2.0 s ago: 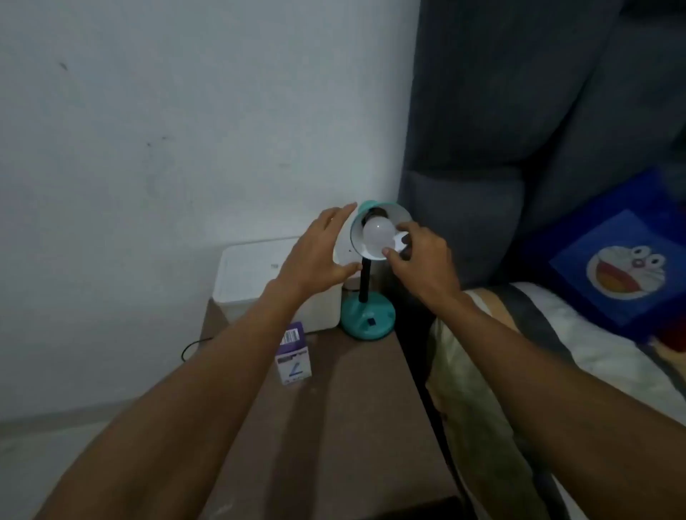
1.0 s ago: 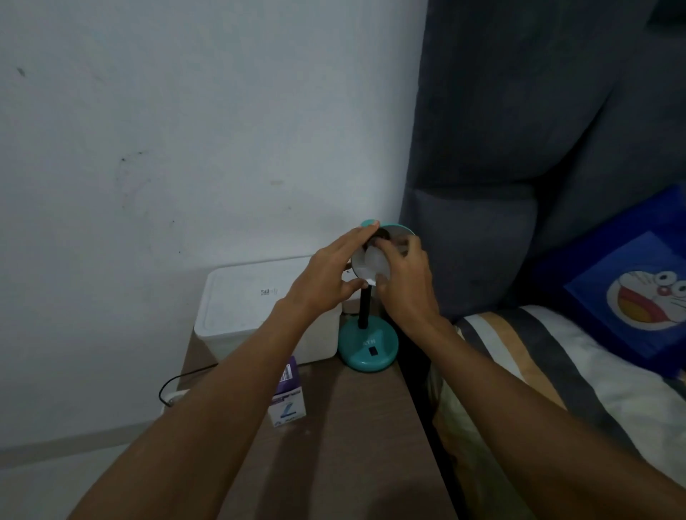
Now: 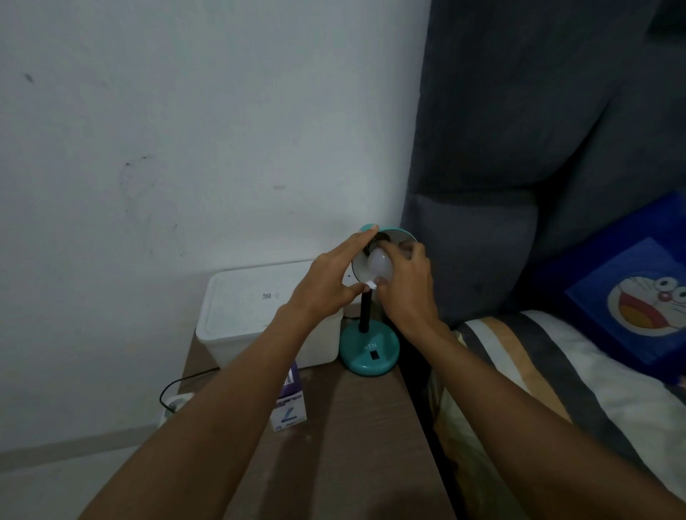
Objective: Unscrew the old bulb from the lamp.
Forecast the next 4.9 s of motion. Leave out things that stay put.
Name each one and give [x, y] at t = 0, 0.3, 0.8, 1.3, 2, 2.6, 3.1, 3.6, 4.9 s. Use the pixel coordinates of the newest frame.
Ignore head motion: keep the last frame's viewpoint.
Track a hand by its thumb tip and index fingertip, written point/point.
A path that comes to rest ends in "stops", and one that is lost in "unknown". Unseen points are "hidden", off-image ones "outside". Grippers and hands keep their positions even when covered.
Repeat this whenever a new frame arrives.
small white light bulb: [379, 262] [382, 262] [383, 263] [380, 264] [383, 261] [383, 258] [385, 259] [383, 259] [375, 310]
left hand: [372, 289]/[371, 228] [371, 289]/[371, 228] [372, 290]/[373, 228] [370, 290]/[372, 228] [372, 290]/[372, 228] [369, 288]/[369, 225] [370, 289]/[371, 226] [371, 287]/[373, 226] [313, 344]/[291, 284]
right hand: [378, 277]/[383, 239] [378, 276]/[385, 242] [372, 272]/[392, 241] [373, 270]/[377, 240] [375, 273]/[391, 242] [371, 267]/[390, 244] [372, 271]/[392, 242] [374, 270]/[390, 236] [370, 329]/[382, 294]

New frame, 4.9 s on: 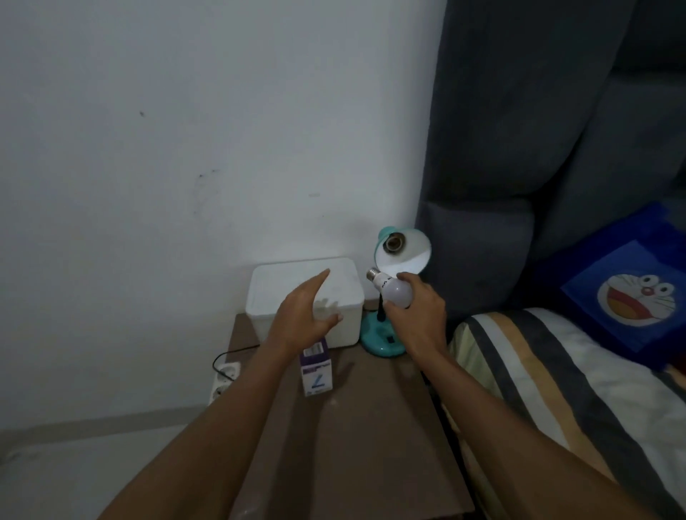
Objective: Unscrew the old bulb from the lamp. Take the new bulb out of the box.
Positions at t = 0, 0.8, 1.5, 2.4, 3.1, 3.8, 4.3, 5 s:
small white light bulb: [392, 288] [356, 367] hidden hidden hidden hidden hidden [372, 353]
large white light bulb: hidden hidden hidden [317, 355] [317, 356] [312, 343] [333, 332] [343, 378]
left hand: [342, 316]/[326, 268] [321, 374]/[301, 338] [317, 379]/[298, 340] [319, 377]/[290, 335] [319, 381]/[298, 334] [318, 377]/[298, 333] [317, 379]/[293, 331] [318, 380]/[305, 335]
right hand: [388, 303]/[398, 277] [356, 376]/[367, 356] [316, 356]/[310, 342] [315, 325]/[314, 328] [315, 357]/[314, 345] [307, 342]/[306, 341] [344, 302]/[333, 296] [317, 352]/[319, 345]

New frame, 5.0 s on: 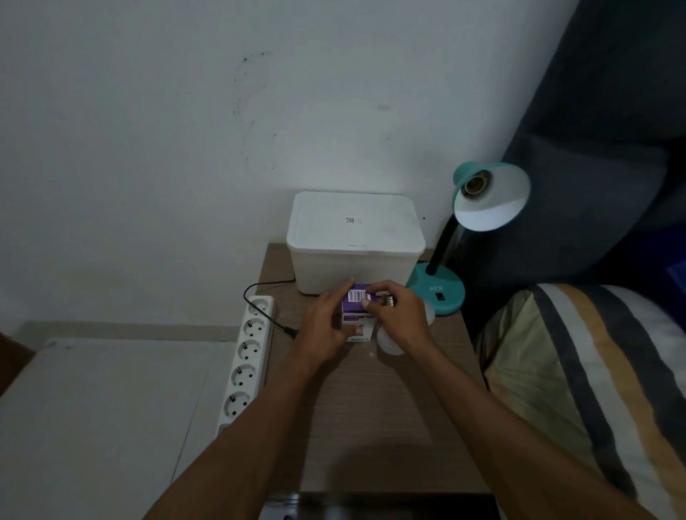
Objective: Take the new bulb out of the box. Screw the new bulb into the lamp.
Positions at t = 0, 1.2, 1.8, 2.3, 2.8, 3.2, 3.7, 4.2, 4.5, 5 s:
large white light bulb: [390, 332] [503, 256] [504, 207] [496, 201] [498, 197] [496, 196] [494, 196] [500, 194] [487, 197] [491, 197]
purple and white bulb carton: [358, 311] [373, 323] stops
left hand: [360, 329]/[350, 279] [472, 263]/[456, 183] [479, 235]/[483, 160] [477, 228]/[487, 161] [473, 229]/[485, 162] stops
right hand: [364, 301]/[367, 293] [508, 218]/[498, 233] [489, 216]/[513, 196] [484, 207]/[503, 183] [494, 188]/[518, 182] [490, 194]/[510, 178] [489, 192]/[509, 177] [498, 186]/[515, 180] [485, 191]/[506, 191] [484, 197]/[511, 181]

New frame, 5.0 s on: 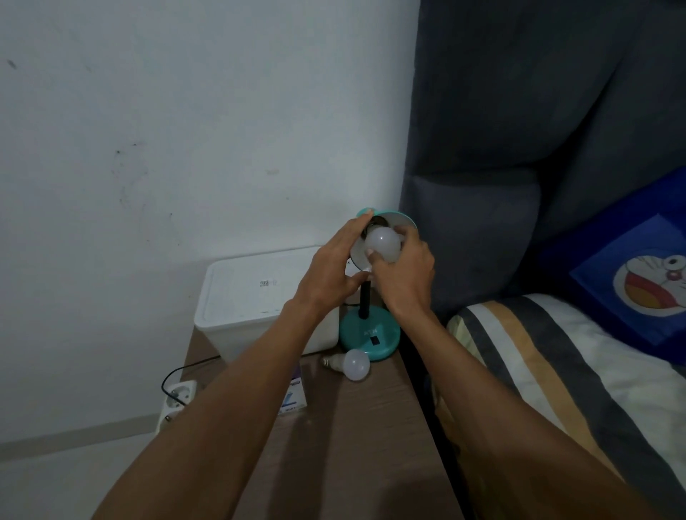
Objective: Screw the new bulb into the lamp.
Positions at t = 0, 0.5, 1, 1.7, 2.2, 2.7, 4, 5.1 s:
left hand: [374, 273]/[366, 214] [373, 273]/[367, 214] [372, 273]/[365, 215] [369, 273]/[362, 214] [369, 273]/[362, 214] [372, 271]/[363, 214] [371, 273]/[364, 216] [281, 287]/[250, 250]
right hand: [373, 245]/[396, 225] [373, 242]/[393, 223] [370, 241]/[394, 228] [384, 229]/[402, 242] [382, 232]/[400, 241] [383, 229]/[395, 247] [365, 249]/[388, 219] [281, 267]/[309, 232]

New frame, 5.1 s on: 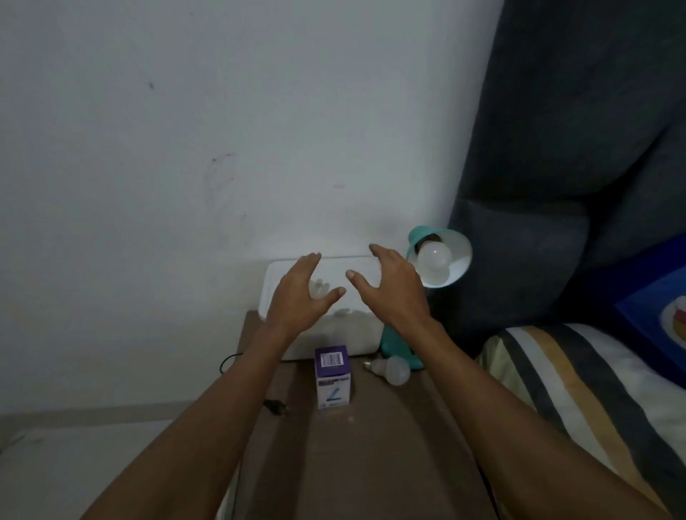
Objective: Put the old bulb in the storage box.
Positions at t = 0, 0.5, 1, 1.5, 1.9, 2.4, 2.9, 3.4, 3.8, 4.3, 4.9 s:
small white light bulb: [391, 370] [391, 370] [391, 370] [391, 370] [391, 370] [391, 370] [391, 370] [391, 370] [385, 368] [388, 360] [329, 291]
white storage box lid: [332, 284] [320, 285] [321, 279] [309, 284] [311, 383] [336, 495] [332, 511] stops
left hand: [343, 288]/[316, 253] [313, 320]/[270, 275] [311, 313]/[279, 285] [297, 327]/[257, 291] [294, 460]/[244, 388] outside/[261, 491] outside/[252, 500] [319, 445]/[259, 386] [315, 332]/[261, 289] [322, 313]/[272, 289] [318, 314]/[269, 288]
right hand: [350, 269]/[374, 241] [332, 316]/[376, 274] [329, 310]/[371, 276] [323, 309]/[374, 272] [338, 422]/[387, 358] outside/[418, 467] outside/[413, 486] [377, 438]/[403, 412] [381, 376]/[398, 349] [386, 371]/[400, 345] [327, 300]/[334, 276]

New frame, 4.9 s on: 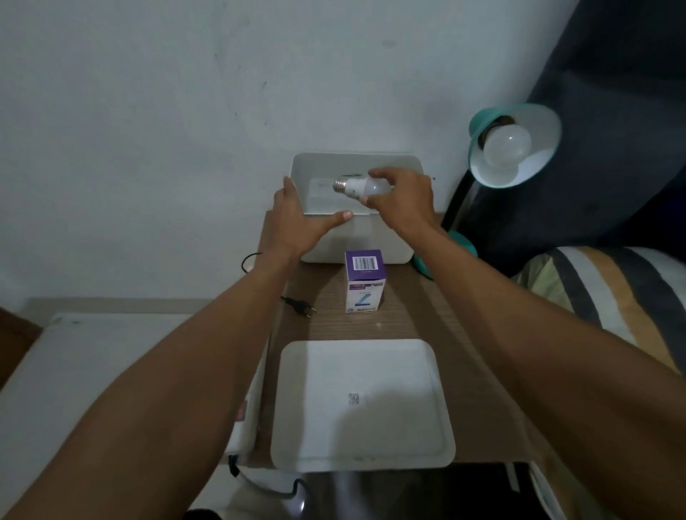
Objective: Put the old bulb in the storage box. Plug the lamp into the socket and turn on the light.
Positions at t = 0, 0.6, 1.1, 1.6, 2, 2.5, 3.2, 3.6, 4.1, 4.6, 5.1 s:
small white light bulb: [364, 189] [356, 206] hidden hidden hidden hidden hidden hidden hidden hidden hidden
white storage box lid: [361, 402] [361, 402] [361, 402] [364, 402] [367, 393] [362, 279] [356, 177] [356, 179] [358, 181] [352, 180] [352, 186]
black power plug with cord: [302, 308] [302, 308] [302, 308] [302, 308] [302, 308] [302, 308] [302, 308] [302, 308] [302, 308] [302, 308] [290, 301]
left hand: [354, 211]/[294, 180] [349, 215]/[291, 176] [339, 288]/[277, 253] [347, 414]/[292, 359] [355, 421]/[298, 361] [343, 309]/[276, 253] [342, 187]/[294, 167] [341, 186]/[298, 172] [344, 186]/[303, 174] [318, 200]/[271, 177] [279, 336]/[255, 304]
right hand: [364, 197]/[373, 168] [354, 203]/[366, 184] [402, 252]/[414, 235] [419, 400]/[435, 368] [411, 405]/[437, 361] [411, 294]/[447, 251] [389, 182]/[409, 176] [391, 185]/[411, 190] [394, 186]/[415, 192] [387, 172]/[398, 156] [288, 292]/[286, 285]

